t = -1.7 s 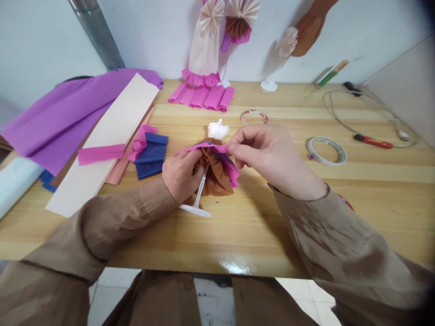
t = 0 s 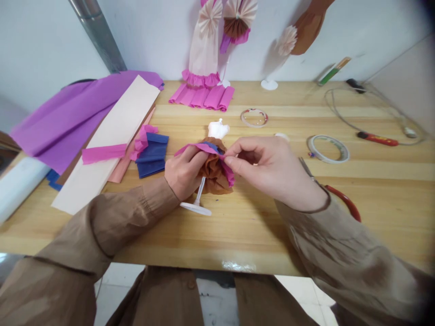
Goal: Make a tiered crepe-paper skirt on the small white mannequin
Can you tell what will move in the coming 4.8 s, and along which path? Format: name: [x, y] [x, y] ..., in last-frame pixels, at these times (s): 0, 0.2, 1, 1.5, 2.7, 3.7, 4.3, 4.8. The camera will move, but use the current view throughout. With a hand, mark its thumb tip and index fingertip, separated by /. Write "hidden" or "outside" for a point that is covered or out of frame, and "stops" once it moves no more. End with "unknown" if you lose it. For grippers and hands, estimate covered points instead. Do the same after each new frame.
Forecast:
left hand: [207, 160]/[212, 156] [206, 159]/[212, 153] [208, 160]/[213, 154] [208, 160]/[213, 155] [207, 162]/[212, 155] [205, 157]/[203, 157] stops
right hand: [226, 161]/[229, 170] [226, 166]/[226, 175] [223, 159]/[219, 139] [227, 155]/[218, 157] [221, 154]/[215, 160] [227, 152]/[222, 156] [224, 158]/[217, 160] [221, 157]/[214, 143]

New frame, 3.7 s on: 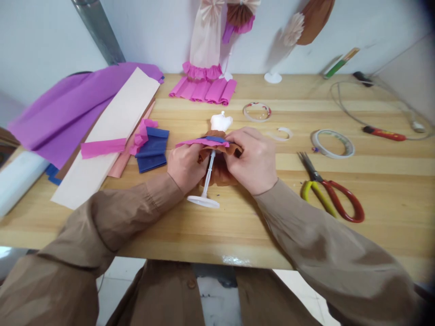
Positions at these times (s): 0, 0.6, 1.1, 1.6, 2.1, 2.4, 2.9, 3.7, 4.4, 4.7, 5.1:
left hand: [206, 152]/[204, 152] [207, 147]/[202, 146] [204, 150]/[203, 148] [209, 147]/[209, 145] [202, 155]/[211, 144] [209, 156]/[214, 147] [205, 170]/[216, 153] [209, 175]/[219, 150] [200, 160]/[207, 144] [200, 163]/[206, 145] [196, 158]/[201, 140]
right hand: [229, 146]/[223, 150] [225, 152]/[218, 154] [222, 151]/[215, 136] [234, 142]/[225, 126] [213, 172]/[206, 159] [201, 179]/[192, 148] unknown

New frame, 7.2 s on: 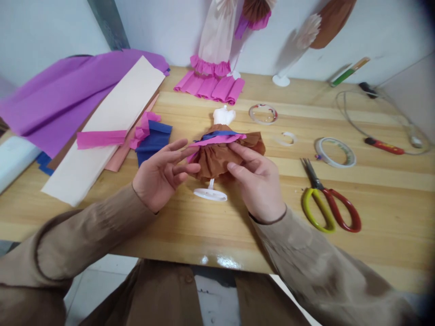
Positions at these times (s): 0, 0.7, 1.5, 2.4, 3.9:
small white mannequin with tiered crepe-paper skirt: [220, 150] [219, 150] [219, 150] [215, 147] [210, 146]
left hand: [184, 154]/[187, 144] [202, 138]/[201, 147] [206, 135]/[200, 149] [199, 140]/[198, 149] [190, 135]/[193, 141]
right hand: [225, 163]/[225, 143] [212, 172]/[204, 143] [215, 165]/[204, 146] [213, 161]/[200, 151] [213, 162]/[199, 137]

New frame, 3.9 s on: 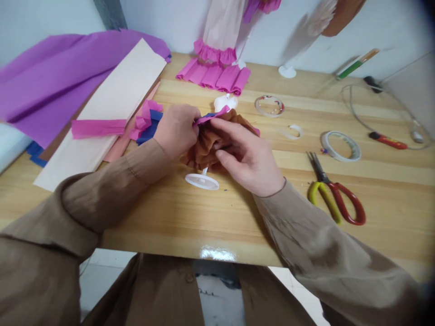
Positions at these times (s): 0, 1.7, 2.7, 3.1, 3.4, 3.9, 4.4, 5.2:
left hand: [194, 125]/[197, 132] [201, 145]/[198, 142] [199, 132]/[189, 142] [199, 133]/[190, 143] [201, 135]/[188, 142] [205, 130]/[201, 133] [204, 126]/[196, 131] [209, 125]/[198, 136]
right hand: [221, 153]/[207, 126] [226, 148]/[218, 120] [221, 146]/[208, 139] [209, 147]/[197, 140] [225, 143]/[209, 143] [234, 131]/[229, 128] [227, 148]/[217, 130] [220, 143]/[208, 122]

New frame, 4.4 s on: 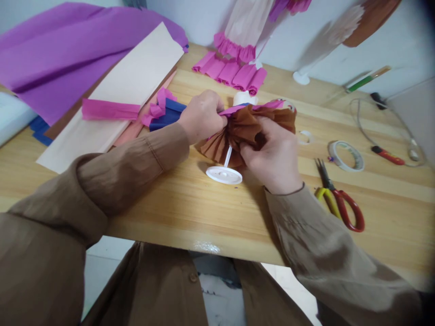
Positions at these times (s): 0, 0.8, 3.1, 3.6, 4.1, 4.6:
right hand: [243, 144]/[236, 125] [239, 138]/[230, 115] [242, 126]/[246, 127] [242, 133]/[248, 124] [242, 137]/[244, 129] [241, 132]/[240, 135]

